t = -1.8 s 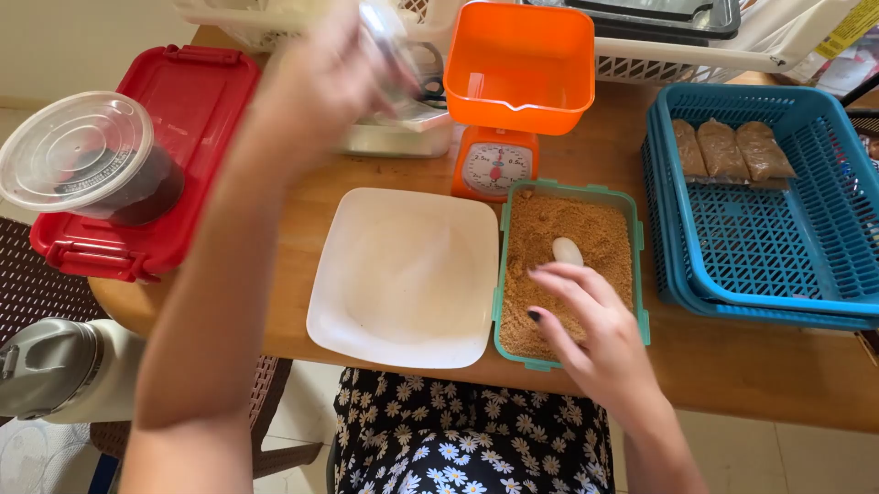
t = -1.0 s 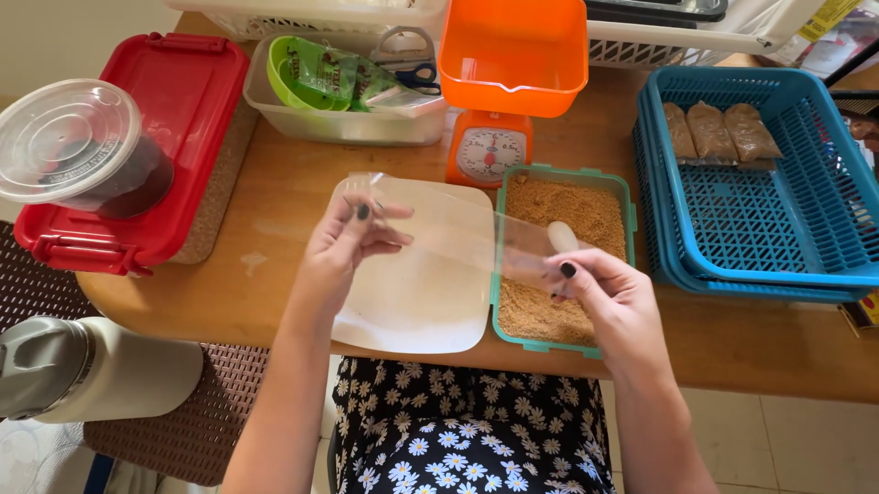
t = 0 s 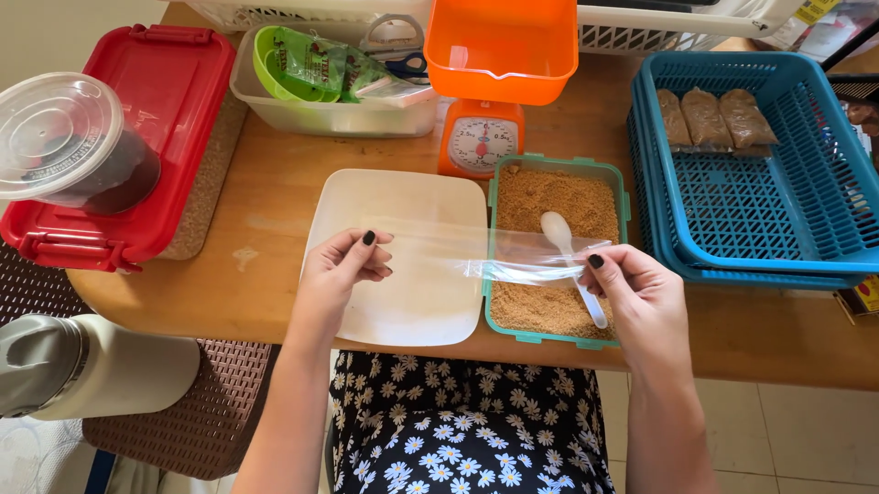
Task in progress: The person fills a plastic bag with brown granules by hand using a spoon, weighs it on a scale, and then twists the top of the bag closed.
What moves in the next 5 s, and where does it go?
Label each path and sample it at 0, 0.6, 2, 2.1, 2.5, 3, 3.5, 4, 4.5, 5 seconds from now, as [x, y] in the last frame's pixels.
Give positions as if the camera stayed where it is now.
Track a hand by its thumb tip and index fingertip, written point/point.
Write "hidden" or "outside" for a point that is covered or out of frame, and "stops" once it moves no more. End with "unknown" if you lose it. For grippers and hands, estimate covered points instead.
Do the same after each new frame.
clear plastic bag: [483, 255] [477, 258] [457, 246] [456, 245] [460, 234] [467, 230] [458, 228] stops
white plastic spoon: [574, 269] [574, 269] [574, 269] [574, 269] [574, 269] [574, 269] [574, 269] [602, 243] [622, 247] [652, 236]
left hand: [371, 235]/[386, 238] [345, 219]/[326, 185] [503, 285]/[500, 270] [492, 280]/[494, 268] [493, 268]/[493, 266] [499, 269]/[492, 265] [492, 260]/[492, 254] [488, 253]/[491, 243] [498, 254]/[500, 251] [502, 250]/[502, 250]
right hand: [594, 254]/[580, 262] [559, 259]/[561, 253] [512, 267]/[510, 264] [517, 269]/[515, 266] [521, 276]/[517, 275] [518, 267]/[529, 257] [581, 278]/[597, 273] [601, 266]/[610, 265] [610, 268]/[611, 260] [644, 268]/[632, 253]

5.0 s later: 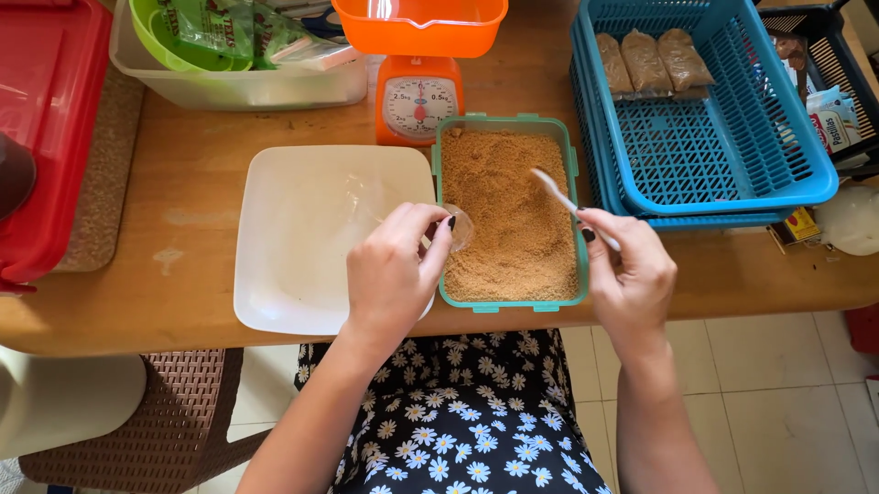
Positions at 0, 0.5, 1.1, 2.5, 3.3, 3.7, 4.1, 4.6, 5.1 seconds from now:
clear plastic bag: [393, 202] [389, 201] [388, 197] [377, 197] [378, 207] stops
white plastic spoon: [573, 209] [536, 242] [568, 236] hidden [565, 206] [551, 249] [569, 239] [586, 231] [528, 227]
left hand: [447, 223]/[448, 223] [451, 219]/[451, 212] [463, 208]/[465, 205] [447, 189]/[448, 185] [457, 198]/[456, 195] [460, 200]/[459, 197] stops
right hand: [592, 226]/[579, 212] [556, 246]/[541, 234] [599, 246]/[582, 239] [558, 243]/[533, 228] [564, 235]/[545, 214] [565, 257]/[544, 247] [599, 245]/[580, 238] [615, 243]/[594, 232] [508, 244]/[497, 223]

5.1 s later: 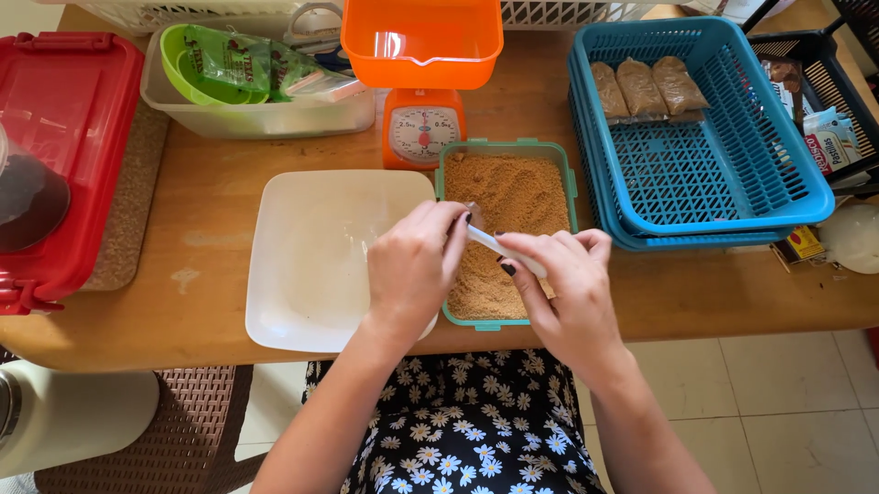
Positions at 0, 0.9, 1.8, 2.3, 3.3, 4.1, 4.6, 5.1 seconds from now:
white plastic spoon: [494, 246] [555, 230] [571, 256] [543, 244] [557, 203] [543, 258] [568, 252] [506, 240]
right hand: [507, 261]/[497, 241] [575, 257]/[562, 239] [620, 259]/[600, 251] [572, 246]/[554, 239] [572, 235]/[553, 210] [577, 264]/[554, 253] [623, 259]/[603, 249] [531, 249]/[514, 233]

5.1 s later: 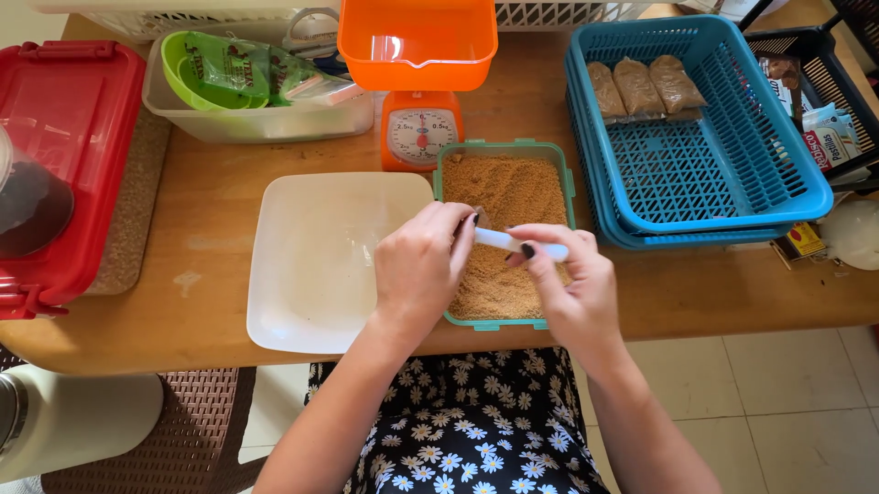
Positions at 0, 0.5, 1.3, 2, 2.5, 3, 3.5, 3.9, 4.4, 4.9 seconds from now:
white plastic spoon: [503, 240] [567, 232] [552, 255] [550, 266] [569, 263] [574, 261] [566, 249] [540, 241] [472, 240] [566, 232]
left hand: [472, 222]/[473, 217] [456, 212]/[456, 208] [463, 220]/[463, 218] [465, 222]/[464, 220] [466, 222]/[463, 220] [465, 223]/[463, 221] [467, 223]/[466, 221] [472, 226]/[471, 224] [455, 215]/[456, 213] [449, 210]/[451, 208]
right hand: [528, 249]/[511, 233] [607, 252]/[579, 234] [587, 268]/[566, 254] [588, 266]/[565, 259] [618, 263]/[602, 254] [629, 260]/[612, 253] [620, 255]/[602, 245] [581, 240]/[562, 234] [492, 246]/[473, 233] [611, 255]/[585, 235]

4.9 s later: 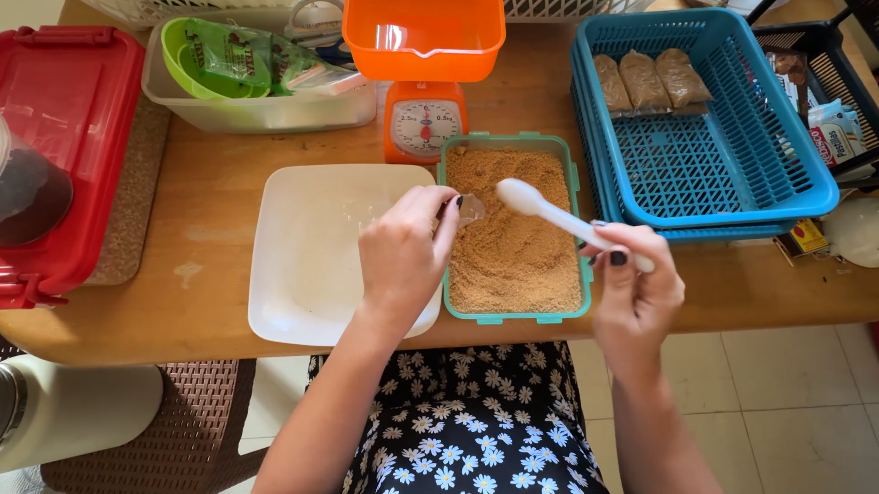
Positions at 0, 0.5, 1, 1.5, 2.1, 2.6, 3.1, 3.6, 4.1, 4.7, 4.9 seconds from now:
white plastic spoon: [573, 225] [571, 233] [557, 265] [571, 260] [571, 253] [554, 240] [550, 246] [547, 244] [523, 249] [509, 246] [505, 248]
left hand: [454, 203]/[455, 201] [467, 212]/[466, 209] [467, 214]/[466, 211] [467, 216]/[466, 213] [469, 215]/[468, 213] [470, 220]/[471, 216] [473, 220]/[472, 217] [475, 224]/[475, 221] [477, 222]/[475, 223] [466, 214]/[465, 210] [468, 212]/[467, 209]
right hand: [618, 248]/[592, 229] [600, 254]/[579, 235] [603, 267]/[579, 258] [622, 256]/[601, 247] [628, 255]/[611, 247] [610, 244]/[592, 234] [596, 253]/[577, 243] [591, 251]/[574, 241] [549, 263]/[540, 245] [532, 266]/[518, 243] [527, 273]/[511, 260]

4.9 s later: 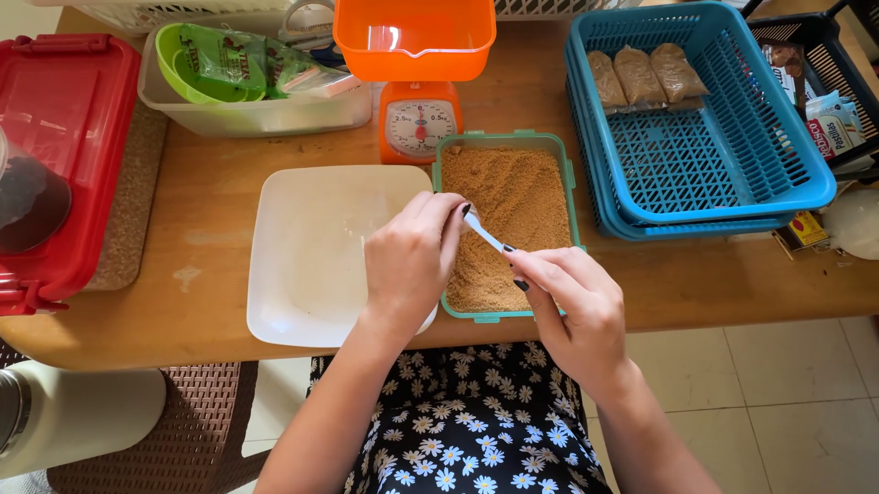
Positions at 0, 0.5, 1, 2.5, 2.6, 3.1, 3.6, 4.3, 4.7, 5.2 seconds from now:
white plastic spoon: [500, 246] [529, 243] [558, 265] [552, 268] [561, 265] [570, 257] [543, 248] [497, 241] [554, 213] [520, 198]
left hand: [463, 210]/[463, 207] [460, 218]/[457, 208] [462, 219]/[459, 219] [472, 227]/[462, 223] [467, 225]/[461, 223] [463, 224]/[458, 213] [467, 226]/[466, 223] [446, 208]/[446, 205] stops
right hand: [523, 270]/[506, 257] [567, 268]/[548, 253] [600, 279]/[577, 268] [593, 266]/[574, 257] [607, 265]/[588, 253] [629, 256]/[607, 246] [590, 250]/[571, 238] [526, 267]/[505, 251] [584, 240]/[569, 219] [534, 228]/[521, 204]

